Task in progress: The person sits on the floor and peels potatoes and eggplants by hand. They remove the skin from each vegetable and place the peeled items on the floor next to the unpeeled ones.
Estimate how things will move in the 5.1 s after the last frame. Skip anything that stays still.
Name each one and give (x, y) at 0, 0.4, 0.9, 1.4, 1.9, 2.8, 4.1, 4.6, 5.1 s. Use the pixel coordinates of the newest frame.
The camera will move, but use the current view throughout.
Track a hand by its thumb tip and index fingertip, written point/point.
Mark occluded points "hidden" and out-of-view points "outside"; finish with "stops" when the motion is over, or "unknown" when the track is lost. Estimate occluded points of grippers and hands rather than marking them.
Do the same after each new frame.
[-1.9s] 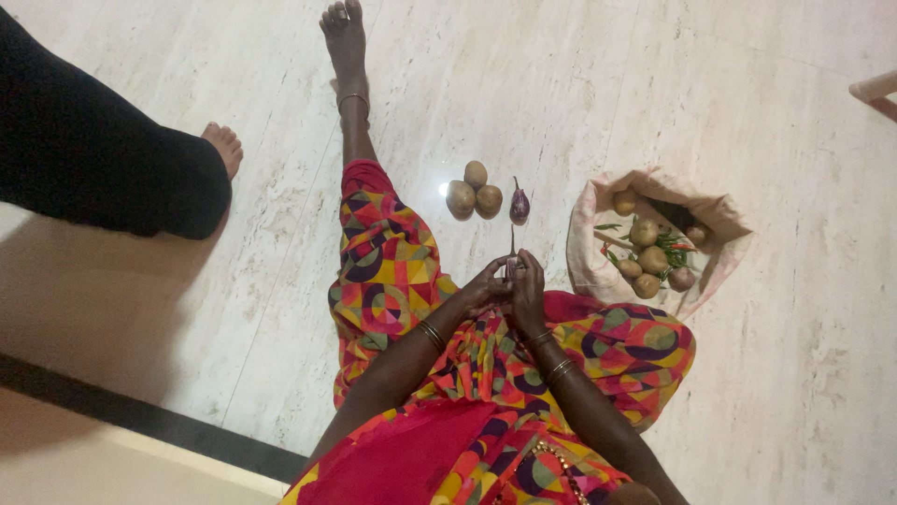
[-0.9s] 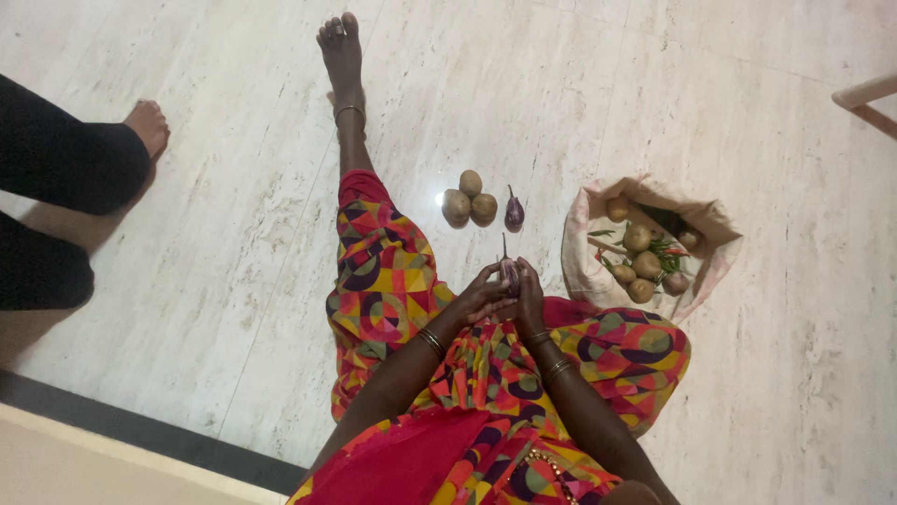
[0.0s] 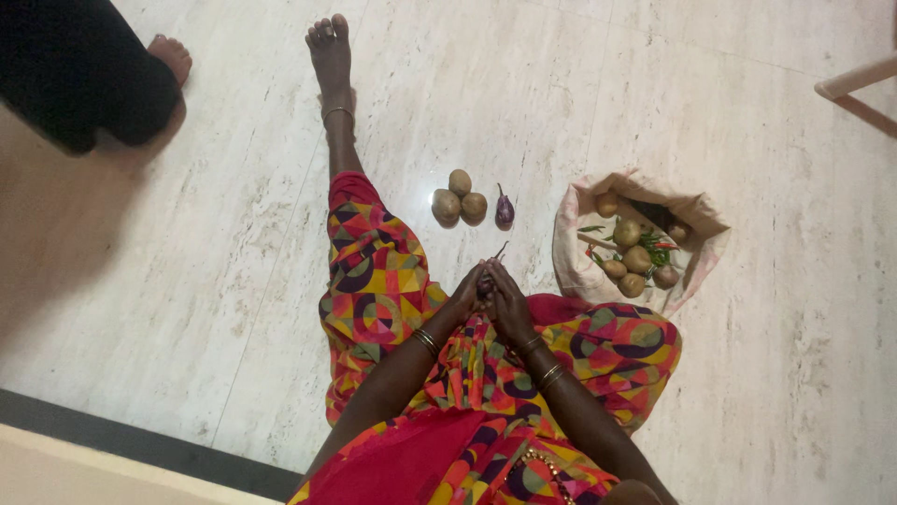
left hand: (483, 255)/(500, 274) (497, 266)/(510, 289) (487, 266)/(500, 282) (480, 261)/(490, 262) (501, 281)/(501, 279) (494, 277)/(500, 265) (501, 283)/(502, 270) (492, 269)/(496, 262) (502, 281)/(510, 268)
right hand: (497, 288)/(488, 263) (516, 275)/(509, 262) (507, 276)/(502, 265) (503, 282)/(495, 268) (515, 278)/(510, 266) (506, 283)/(502, 270) (510, 280)/(511, 272) (505, 282)/(508, 275) (516, 275)/(513, 270)

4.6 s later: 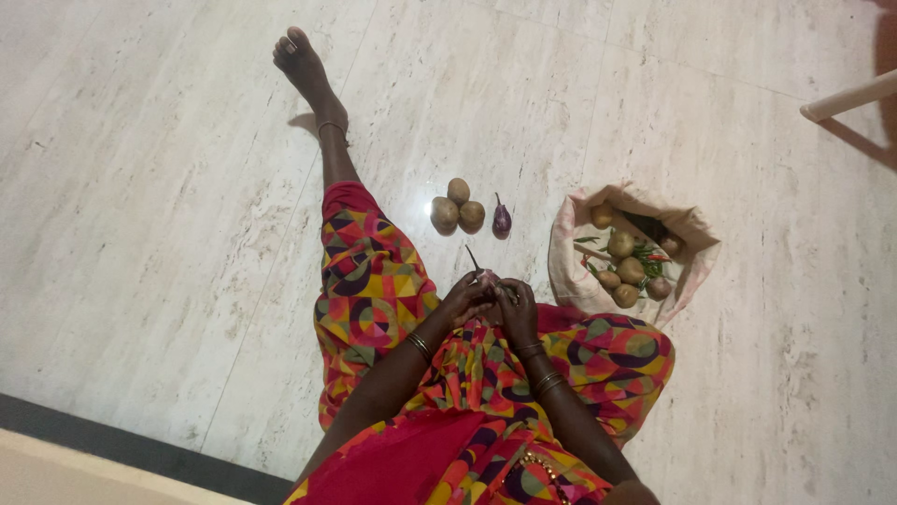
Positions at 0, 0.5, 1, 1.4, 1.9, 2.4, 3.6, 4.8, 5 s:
purple eggplant with long stem: (488, 283) (496, 291) (496, 288) (482, 267) (496, 246) (518, 222) stops
large light brown potato: (621, 244) (621, 244) (621, 244) (621, 244) (621, 244) (621, 244) (629, 247) (472, 296) (478, 302)
left hand: (487, 278)/(491, 272) (497, 291)/(504, 278) (502, 294)/(507, 274) (482, 252)/(476, 248) (477, 247)/(478, 241) (503, 308)/(502, 305) (481, 356)/(460, 362) (463, 268)/(483, 286) (469, 276)/(485, 295)
right hand: (500, 291)/(503, 285) (511, 284)/(507, 279) (511, 287)/(502, 283) (513, 283)/(512, 276) (489, 254)/(498, 231) (515, 232)/(514, 211) (617, 250)/(626, 242) (482, 288)/(488, 272) (517, 272)/(528, 253)

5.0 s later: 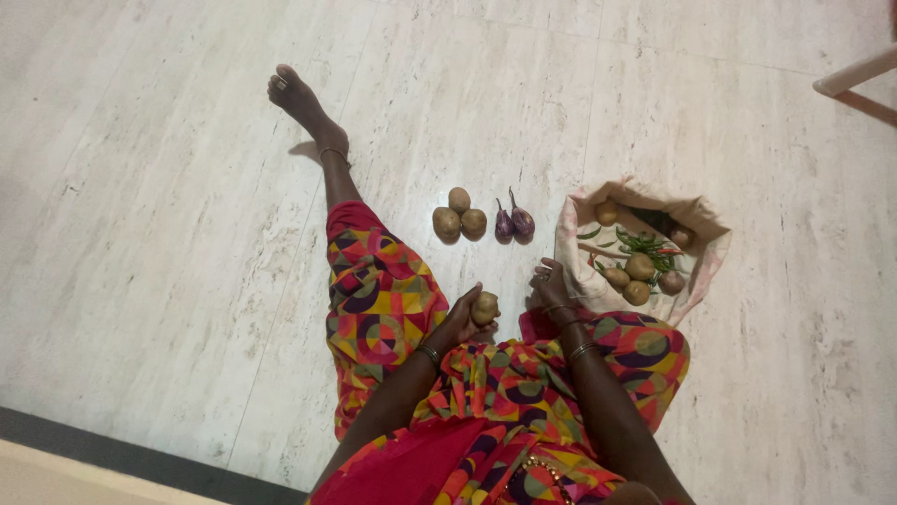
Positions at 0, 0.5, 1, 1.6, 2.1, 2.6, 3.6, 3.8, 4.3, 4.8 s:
large light brown potato: (485, 307) (477, 303) (500, 287) (500, 312) (486, 299) (491, 296) (498, 296) (492, 295) (489, 304) (492, 308)
cream cloth bag of vegetables: (642, 252) (642, 252) (642, 252) (642, 252) (642, 252) (642, 252) (642, 252) (642, 252) (641, 253) (678, 260)
left hand: (479, 281)/(497, 299) (474, 275)/(490, 286) (489, 269)/(507, 275) (499, 300)/(505, 299) (479, 287)/(487, 284) (480, 289)/(490, 283) (501, 302)/(506, 287) (486, 288)/(499, 287) (479, 291)/(500, 297) (488, 293)/(504, 302)
right hand: (527, 274)/(537, 254) (483, 298)/(477, 281) (510, 279)/(503, 268) (506, 283)/(507, 272) (486, 293)/(484, 279) (507, 283)/(499, 274) (507, 279)/(498, 273) (502, 283)/(494, 277) (560, 230)/(566, 215) (619, 230)/(611, 231)

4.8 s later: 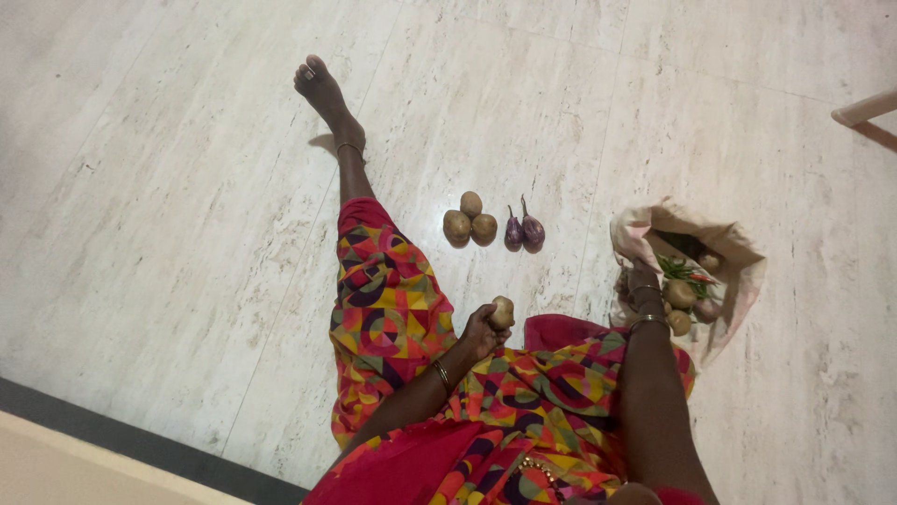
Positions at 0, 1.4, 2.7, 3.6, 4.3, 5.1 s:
left hand: (495, 299)/(510, 309) (476, 287)/(501, 292) (508, 308)/(514, 300) (506, 306)/(506, 287) stops
right hand: (630, 243)/(622, 244) (500, 306)/(499, 296) (524, 292)/(518, 287) stops

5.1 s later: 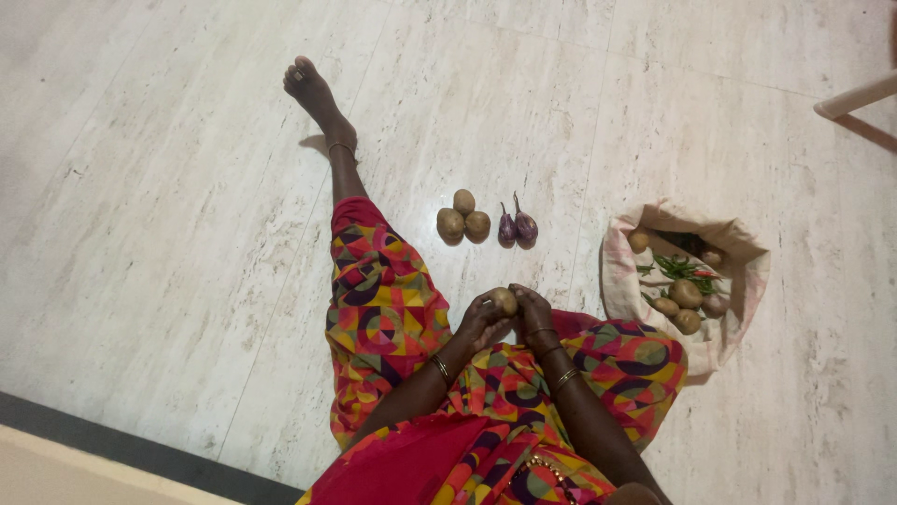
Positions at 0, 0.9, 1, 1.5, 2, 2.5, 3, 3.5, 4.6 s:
large light brown potato: (502, 302) (491, 299) (491, 299) (504, 304) (491, 299) (507, 298) (516, 300) (522, 300) (561, 281)
left hand: (502, 301)/(499, 290) (488, 288)/(499, 290) (484, 286)/(501, 292) (509, 308)/(511, 293) (488, 291)/(496, 291) (499, 296)/(507, 290) (519, 307)/(510, 285) (526, 327)/(515, 277) (567, 312)/(561, 252)
right hand: (517, 287)/(509, 282) (503, 293)/(501, 285) (498, 297)/(499, 287) (514, 287)/(507, 284) (501, 296)/(500, 287) (517, 289)/(514, 278) (537, 298)/(529, 283) (551, 303)/(539, 281) (594, 280)/(575, 254)

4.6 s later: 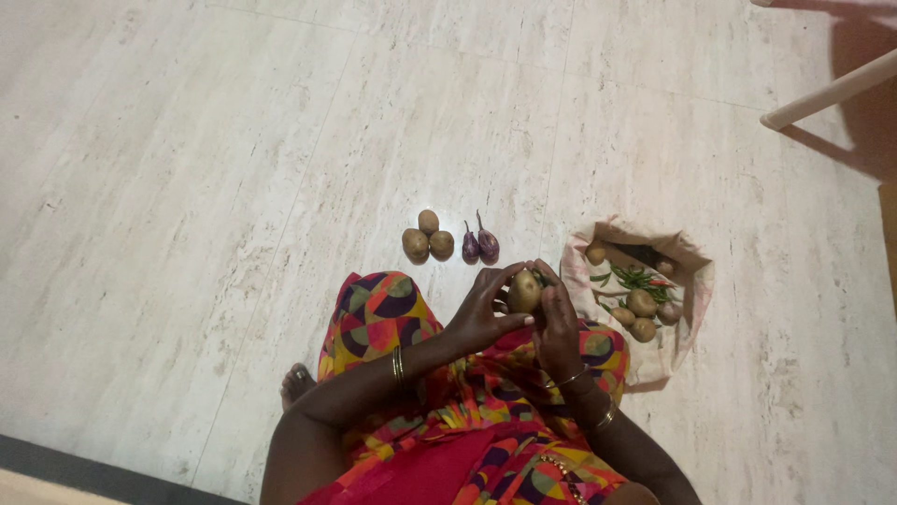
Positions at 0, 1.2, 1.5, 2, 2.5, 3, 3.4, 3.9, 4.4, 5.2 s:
large light brown potato: (524, 292) (502, 309) (488, 315) (491, 313) (489, 304) (492, 305) (489, 303) (497, 310) (495, 312) (488, 302)
left hand: (531, 321)/(523, 264) (492, 312)/(499, 307) (486, 324)/(485, 311) (477, 315)/(491, 308) (479, 316)/(490, 293) (484, 316)/(491, 298) (480, 306)/(489, 294) (487, 316)/(501, 299) (485, 318)/(497, 301) (482, 305)/(491, 294)
right hand: (555, 289)/(537, 265) (505, 331)/(501, 315) (499, 328)/(496, 308) (505, 338)/(499, 319) (494, 333)/(498, 301) (512, 330)/(494, 303) (501, 322)/(496, 308) (512, 310)/(510, 298) (511, 312)/(509, 299) (503, 316)/(502, 303)

